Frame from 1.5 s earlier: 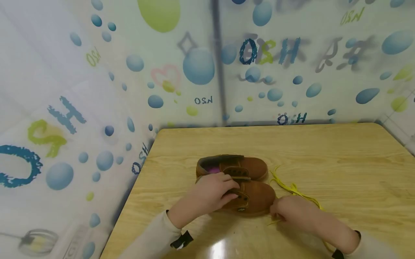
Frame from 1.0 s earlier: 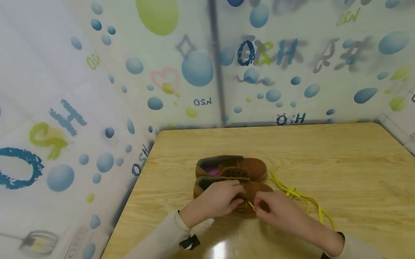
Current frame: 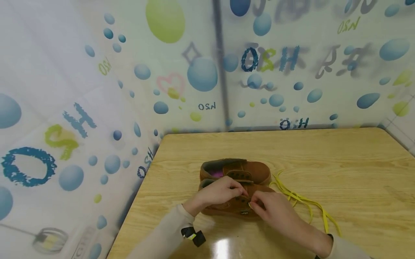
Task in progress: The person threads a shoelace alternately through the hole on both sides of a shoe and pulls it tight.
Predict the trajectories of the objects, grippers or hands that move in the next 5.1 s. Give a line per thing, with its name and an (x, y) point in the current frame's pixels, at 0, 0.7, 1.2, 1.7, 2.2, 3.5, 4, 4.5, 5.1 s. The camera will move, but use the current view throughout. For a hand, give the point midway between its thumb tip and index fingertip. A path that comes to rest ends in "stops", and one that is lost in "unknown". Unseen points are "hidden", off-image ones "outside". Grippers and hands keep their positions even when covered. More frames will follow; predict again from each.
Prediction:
yellow shoelace: (295, 200) (259, 213) (251, 209) (245, 196) (257, 213) stops
left hand: (242, 194) (243, 199) (232, 171) (206, 130) (239, 186) (243, 181) (244, 186) (246, 182) (244, 181)
right hand: (248, 205) (247, 205) (249, 207) (249, 207) (246, 182) (247, 182) (249, 188) stops

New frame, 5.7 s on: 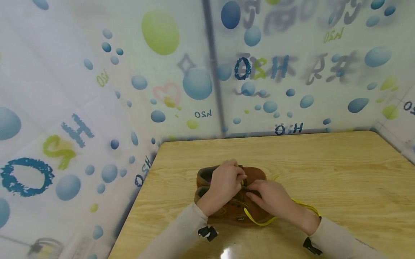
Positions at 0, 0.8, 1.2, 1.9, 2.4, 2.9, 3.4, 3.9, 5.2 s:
yellow shoelace: (250, 217) (242, 195) (243, 195) (243, 193) (246, 194) (245, 190) (244, 189) (244, 203) (241, 199)
left hand: (243, 177) (213, 130) (217, 140) (232, 222) (232, 201) (234, 204) (232, 200) (217, 194) (196, 194)
right hand: (243, 193) (241, 191) (241, 191) (237, 219) (234, 225) (242, 210) (235, 209) (245, 200) (242, 205)

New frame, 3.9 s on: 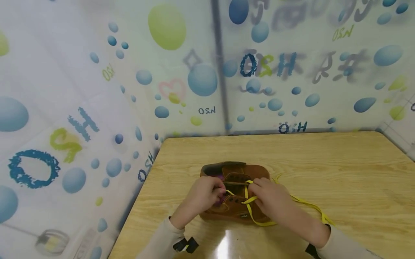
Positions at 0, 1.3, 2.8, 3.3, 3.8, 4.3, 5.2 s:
left hand: (221, 191) (200, 191) (233, 188) (233, 191) (233, 190) (233, 189) (237, 188)
right hand: (249, 198) (246, 203) (291, 149) (251, 165) (247, 184) (247, 183) (239, 185)

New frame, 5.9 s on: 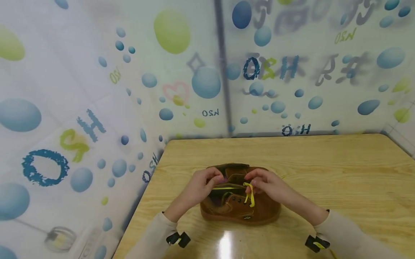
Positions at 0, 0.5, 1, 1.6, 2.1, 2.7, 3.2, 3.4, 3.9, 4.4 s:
yellow shoelace: (250, 194) (248, 193) (247, 193) (247, 193) (248, 193) (249, 195) (246, 195) (234, 192) (230, 191) (241, 200)
left hand: (219, 180) (215, 190) (220, 182) (214, 177) (212, 186) (217, 193) (228, 196) (230, 192) (226, 186) (236, 202)
right hand: (245, 181) (246, 191) (245, 193) (244, 196) (244, 196) (243, 197) (240, 197) (238, 200) stops

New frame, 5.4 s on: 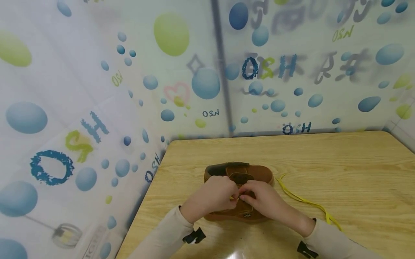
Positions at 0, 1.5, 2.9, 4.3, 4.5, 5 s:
yellow shoelace: (238, 197) (240, 193) (224, 194) (245, 193) stops
left hand: (229, 202) (230, 193) (192, 168) (219, 198) stops
right hand: (235, 198) (238, 199) (237, 198) (242, 188) stops

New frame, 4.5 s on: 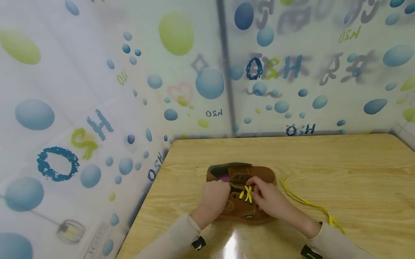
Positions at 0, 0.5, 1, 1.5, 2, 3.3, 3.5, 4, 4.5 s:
left hand: (221, 195) (223, 196) (220, 188) (224, 162) (230, 183) (236, 185) (228, 176) (231, 193) (234, 189)

